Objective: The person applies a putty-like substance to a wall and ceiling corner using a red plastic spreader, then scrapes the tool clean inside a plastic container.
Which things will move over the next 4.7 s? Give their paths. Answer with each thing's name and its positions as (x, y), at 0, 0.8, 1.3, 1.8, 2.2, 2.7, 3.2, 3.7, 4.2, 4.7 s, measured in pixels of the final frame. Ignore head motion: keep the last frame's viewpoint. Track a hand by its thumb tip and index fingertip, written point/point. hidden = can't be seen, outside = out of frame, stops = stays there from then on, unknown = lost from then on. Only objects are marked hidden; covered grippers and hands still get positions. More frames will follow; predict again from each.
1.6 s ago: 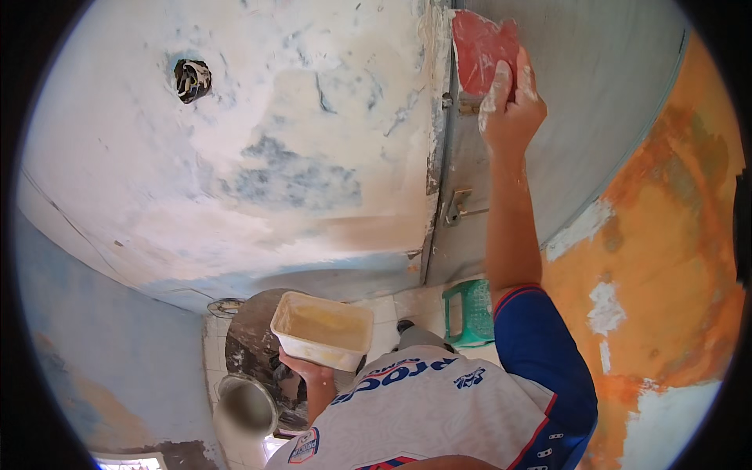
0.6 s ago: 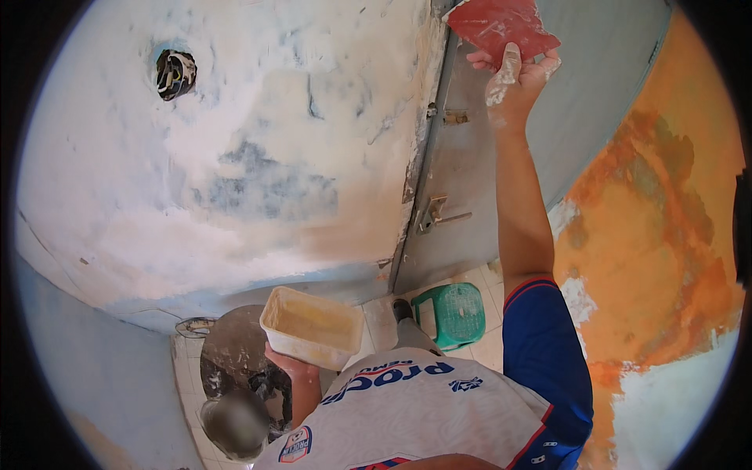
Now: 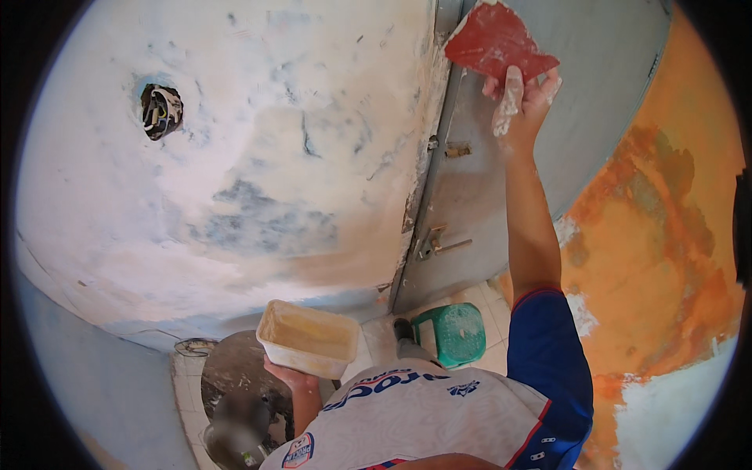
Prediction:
red plastic putty spreader: (496, 45) (492, 57) (491, 57) (476, 81) (471, 84) (467, 100) (463, 116) (466, 112) (459, 123) (455, 136)
rectangular plastic putty container: (308, 338) (312, 345) (312, 350) (306, 351) stops
right hand: (511, 69)/(529, 55) (505, 75)/(521, 62) (507, 78)/(524, 64) (494, 100)/(509, 85) (488, 103)/(501, 87) (484, 118)/(497, 99) (479, 133)/(491, 117) (480, 134)/(491, 120) (476, 143)/(486, 130) (469, 154)/(480, 139)

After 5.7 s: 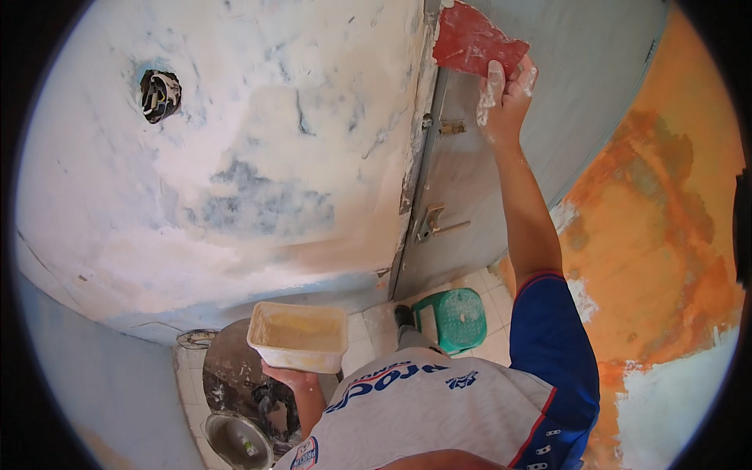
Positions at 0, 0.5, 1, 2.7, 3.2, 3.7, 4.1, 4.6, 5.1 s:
red plastic putty spreader: (476, 42) (479, 29) (470, 10) (460, 70) (448, 108) (466, 85) (446, 105) (457, 69) (443, 84)
rectangular plastic putty container: (297, 336) (296, 343) (302, 344) (303, 304) (294, 295) (302, 295) (302, 302) (316, 313) (337, 295)
left hand: (263, 355)/(271, 330) (263, 365)/(271, 338) (269, 366)/(275, 339) (267, 326)/(273, 301) (257, 312)/(266, 287) (262, 311)/(271, 287) (265, 322)/(272, 296) (278, 334)/(284, 307) (294, 315)/(302, 288)
right hand: (493, 61)/(508, 45) (499, 47)/(510, 30) (496, 27)/(502, 8) (475, 90)/(484, 70) (471, 117)/(483, 99) (478, 111)/(487, 94) (470, 111)/(472, 96) (469, 94)/(477, 76) (464, 97)/(476, 77)

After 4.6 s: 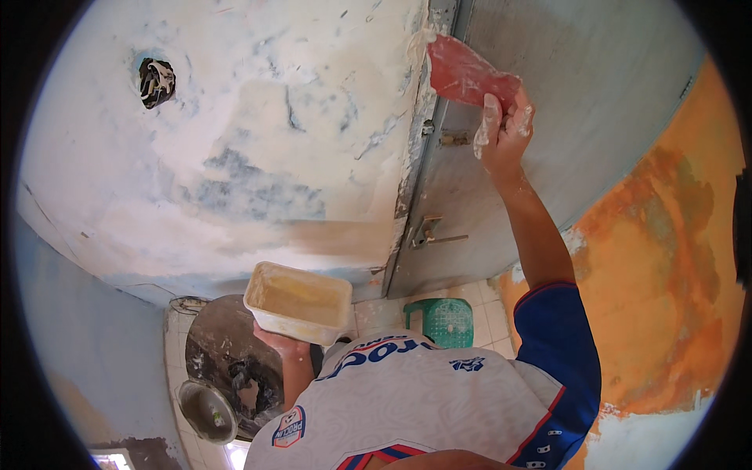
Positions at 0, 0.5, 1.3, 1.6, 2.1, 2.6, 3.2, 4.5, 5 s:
red plastic putty spreader: (470, 75) (452, 89) (448, 106) (449, 108) (442, 145) (366, 264) (339, 254) (509, 28) (507, 22)
rectangular plastic putty container: (297, 303) (320, 289) (335, 289) (335, 294) (320, 293) (304, 253) (292, 253) (302, 271) (305, 268)
left hand: (257, 317)/(267, 292) (274, 302)/(287, 277) (287, 302)/(298, 276) (287, 308)/(298, 282) (272, 309)/(284, 280) (253, 274)/(267, 246) (244, 272)/(258, 246) (256, 274)/(273, 253) (258, 271)/(276, 249)
right hand: (480, 104)/(491, 86) (474, 107)/(490, 87) (463, 129)/(475, 112) (463, 131)/(474, 116) (456, 169)/(472, 151) (380, 277)/(384, 260) (358, 268)/(362, 251) (525, 60)/(537, 50) (523, 49)/(538, 40)

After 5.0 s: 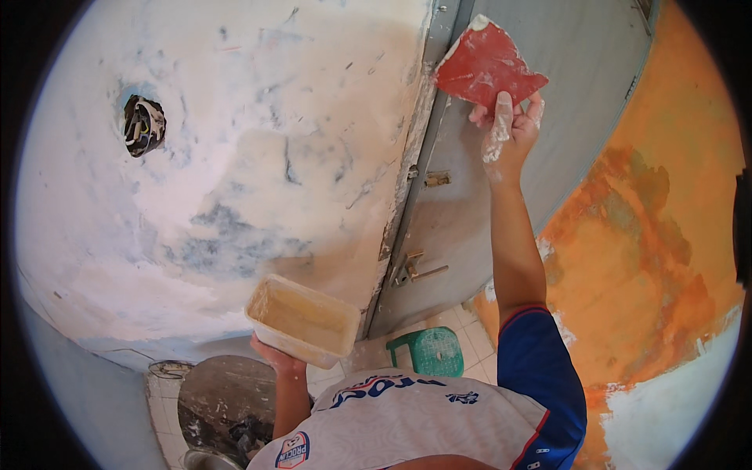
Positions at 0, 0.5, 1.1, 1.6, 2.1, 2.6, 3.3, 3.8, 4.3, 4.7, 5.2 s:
red plastic putty spreader: (486, 67) (482, 62) (469, 78) (466, 87) (463, 94) (471, 87) (466, 95) (461, 116) (450, 138) (390, 238) (345, 306)
rectangular plastic putty container: (302, 320) (299, 320) (298, 323) (297, 325) (299, 327) (298, 327) (296, 326) (300, 326) (305, 324) (316, 307) (307, 310)
right hand: (502, 92)/(512, 80) (497, 87)/(508, 76) (487, 101)/(497, 90) (483, 109)/(493, 97) (482, 115)/(491, 101) (489, 108)/(499, 94) (484, 117)/(493, 102) (477, 135)/(486, 121) (470, 153)/(477, 138) (414, 253)/(419, 235) (366, 320)/(365, 312)

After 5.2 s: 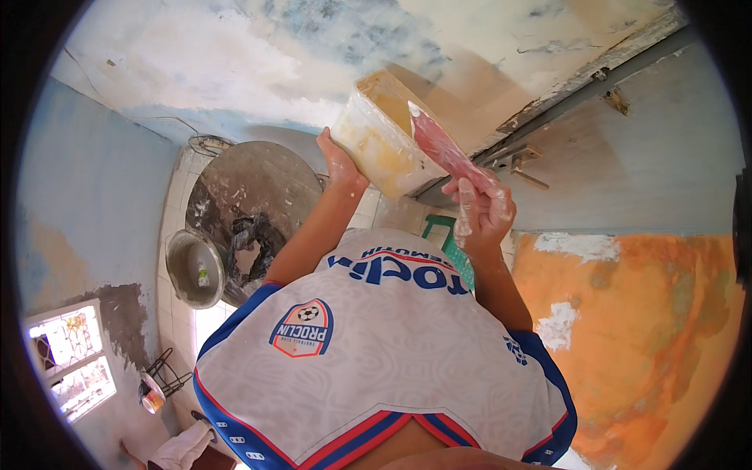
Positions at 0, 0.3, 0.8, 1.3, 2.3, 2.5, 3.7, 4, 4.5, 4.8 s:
red plastic putty spreader: (450, 153) (434, 155) (440, 157) (415, 173) (454, 226) (451, 244) (403, 270) (433, 277) (427, 253) (414, 252)
rectangular plastic putty container: (391, 134) (386, 135) (379, 132) (377, 132) (353, 158) (334, 173) (314, 220) stops
left hand: (328, 128)/(359, 110) (322, 133)/(352, 113) (312, 133)/(340, 111) (308, 145)/(336, 122) (283, 184)/(304, 148) (268, 199)/(287, 163) (252, 227)/(273, 196) (247, 225)/(268, 191) (241, 219)/(270, 186) (241, 226)/(270, 192)
right hand: (462, 183)/(468, 174) (458, 185)/(462, 174) (468, 187)/(472, 172) (447, 203)/(447, 188) (477, 252)/(480, 240) (474, 268)/(479, 259) (426, 253)/(421, 246) (458, 258)/(452, 254) (448, 230)/(442, 212) (423, 226)/(414, 210)

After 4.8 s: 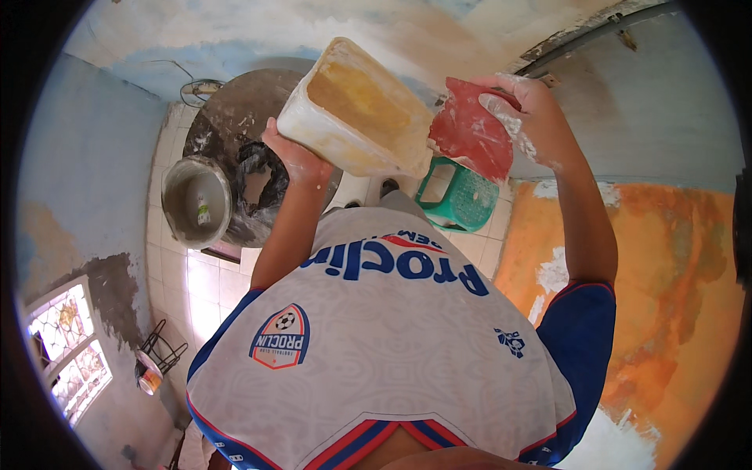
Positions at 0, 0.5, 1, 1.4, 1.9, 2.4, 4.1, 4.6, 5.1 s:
red plastic putty spreader: (475, 129) (464, 147) (470, 143) (471, 147) (456, 143) (445, 155) (636, 36) hidden hidden
rectangular plastic putty container: (355, 110) (356, 116) (356, 119) (357, 116) (359, 120) (354, 130) (335, 77) (343, 73) (357, 71)
left hand: (270, 119)/(305, 87) (273, 123)/(309, 91) (274, 126)/(310, 96) (280, 119)/(312, 91) (289, 115)/(322, 92) (286, 129)/(318, 105) (279, 75)/(308, 50) (288, 80)/(311, 53) (286, 76)/(314, 49)
right hand: (486, 100)/(473, 90) (470, 112)/(453, 107) (483, 117)/(473, 102) (511, 146)/(503, 133) (502, 159)/(488, 153) (490, 163)/(488, 163) (642, 55)/(645, 46) unknown

